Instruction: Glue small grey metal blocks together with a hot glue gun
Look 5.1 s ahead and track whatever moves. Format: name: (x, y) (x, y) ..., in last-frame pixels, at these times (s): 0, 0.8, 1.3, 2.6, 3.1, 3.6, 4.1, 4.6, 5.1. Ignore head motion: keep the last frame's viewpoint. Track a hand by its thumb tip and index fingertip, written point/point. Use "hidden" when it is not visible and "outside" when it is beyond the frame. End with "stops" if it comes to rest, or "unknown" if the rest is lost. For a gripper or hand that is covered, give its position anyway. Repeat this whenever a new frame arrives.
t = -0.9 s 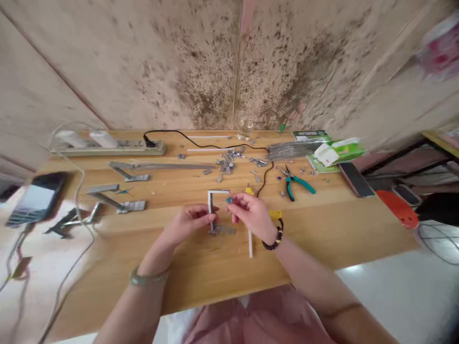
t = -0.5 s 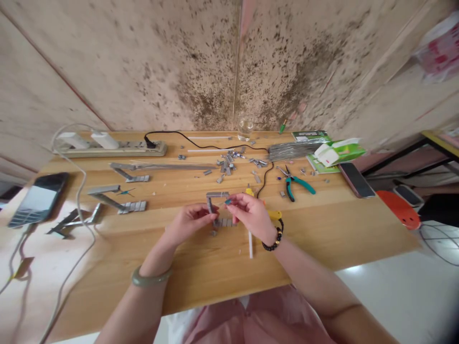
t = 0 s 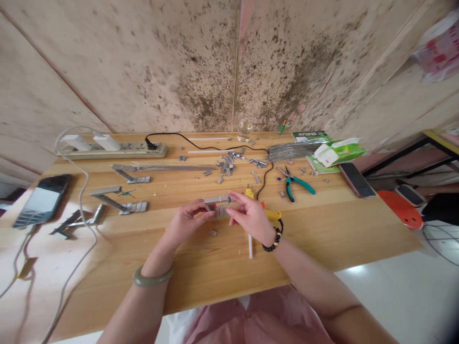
yellow hot glue gun: (251, 196) (251, 196) (251, 196) (251, 196) (251, 196) (251, 196) (253, 207) (269, 201) (262, 193)
Z-shaped grey metal block assembly: (217, 205) (198, 195) (179, 210) hidden (96, 238) stops
small grey metal block: (213, 233) (213, 233) (213, 233) (213, 233) (213, 233) (213, 233) (213, 233) (221, 221) (229, 208)
left hand: (214, 214)/(215, 210) (203, 201)/(201, 197) (181, 214)/(180, 208) unknown
right hand: (227, 211)/(225, 191) (239, 206)/(239, 183) (235, 210)/(229, 195) (231, 214)/(221, 204) (229, 218)/(217, 209) (249, 216)/(234, 204) (264, 215)/(260, 208) (280, 208)/(274, 196) (278, 196)/(267, 188)

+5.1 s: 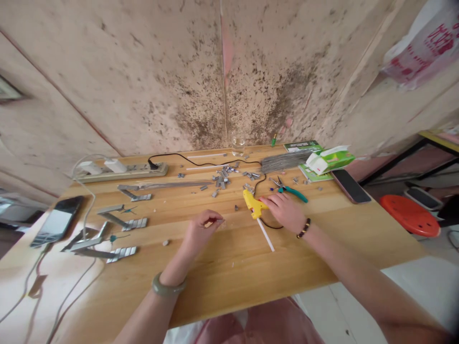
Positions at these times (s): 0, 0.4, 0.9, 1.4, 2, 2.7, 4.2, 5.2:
yellow hot glue gun: (254, 204) (238, 199) (245, 195) (246, 198) (247, 196) (246, 202) stops
left hand: (222, 220)/(221, 222) (212, 220)/(213, 223) (213, 220)/(218, 221) (216, 223)/(220, 226) (215, 224)/(217, 224) (215, 223)/(217, 223) (224, 229)/(225, 230) (233, 234)/(236, 235)
right hand: (270, 206)/(259, 199) (255, 204)/(248, 197) (257, 204)/(254, 196) (254, 207)/(254, 200) (258, 204)/(255, 195) (264, 208)/(253, 200) (238, 229)/(231, 227) (238, 235)/(227, 224)

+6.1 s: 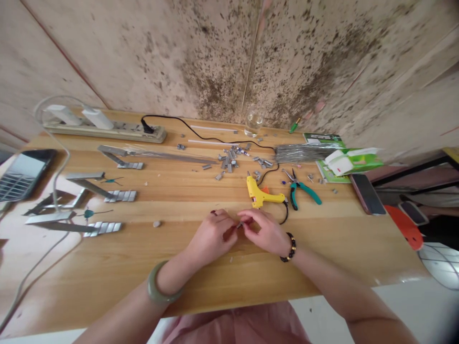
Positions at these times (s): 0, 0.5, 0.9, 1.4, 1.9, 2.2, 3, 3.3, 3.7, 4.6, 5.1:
yellow hot glue gun: (257, 195) (257, 195) (257, 195) (257, 195) (257, 195) (257, 195) (257, 195) (257, 195) (257, 195) (255, 194) (264, 201)
small grey metal block: (239, 226) (239, 226) (235, 222) (219, 205) (218, 207) (219, 210) hidden hidden hidden (221, 207) (221, 209)
small dark grey metal piece: hidden hidden (245, 224) (244, 234) (243, 230) (245, 225) (233, 194) (230, 183) hidden hidden hidden
left hand: (233, 228)/(239, 231) (235, 227)/(239, 234) (235, 224)/(239, 229) (217, 206)/(221, 206) (214, 207)/(217, 210) (213, 209)/(218, 210) (220, 211)/(220, 213) (221, 210)/(220, 212) (219, 211)/(218, 212) (220, 208)/(221, 208) (221, 210)/(222, 211)
right hand: (246, 224)/(236, 216) (246, 225)/(239, 213) (246, 224)/(243, 212) (242, 238)/(237, 231) (244, 233)/(235, 225) (246, 226)/(235, 219) (248, 217)/(238, 212) (226, 184)/(219, 181) (195, 150)/(188, 142) (269, 202)/(260, 189) (268, 202)/(264, 192)

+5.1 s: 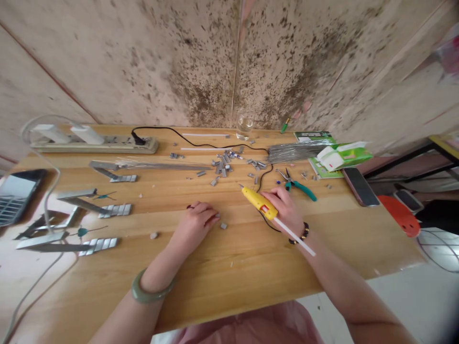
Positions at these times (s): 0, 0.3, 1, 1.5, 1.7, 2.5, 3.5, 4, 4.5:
yellow hot glue gun: (260, 204) (255, 216) (251, 225) stops
right hand: (263, 204)/(259, 195) (258, 217)/(252, 212) (257, 227)/(251, 223) (256, 232)/(253, 226) stops

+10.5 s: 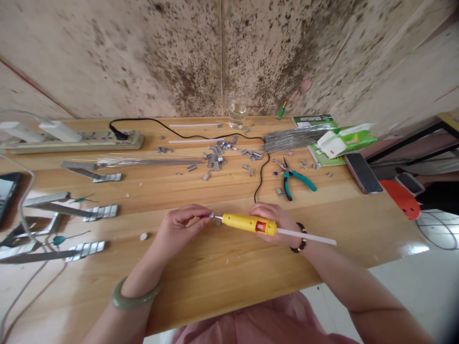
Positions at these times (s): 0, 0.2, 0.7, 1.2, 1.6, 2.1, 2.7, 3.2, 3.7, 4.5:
yellow hot glue gun: (249, 225) (249, 225) (249, 225) (249, 225) (249, 224) (249, 222) (252, 205) (244, 213) (237, 213) (255, 216)
left hand: (211, 219)/(213, 215) (211, 219)/(214, 215) (210, 219)/(212, 213) (210, 218)/(214, 214) (210, 219)/(213, 213) (213, 219)/(215, 215) (208, 213)/(211, 211) (206, 213)/(209, 213) (204, 217)/(209, 218) (202, 223)/(206, 219)
right hand: (254, 227)/(251, 223) (254, 228)/(251, 223) (254, 227)/(251, 222) (255, 228)/(251, 223) (256, 227)/(252, 223) (255, 226)/(252, 222) (256, 210)/(250, 202) (257, 220)/(243, 206) (244, 226)/(235, 221) (213, 222)/(216, 223)

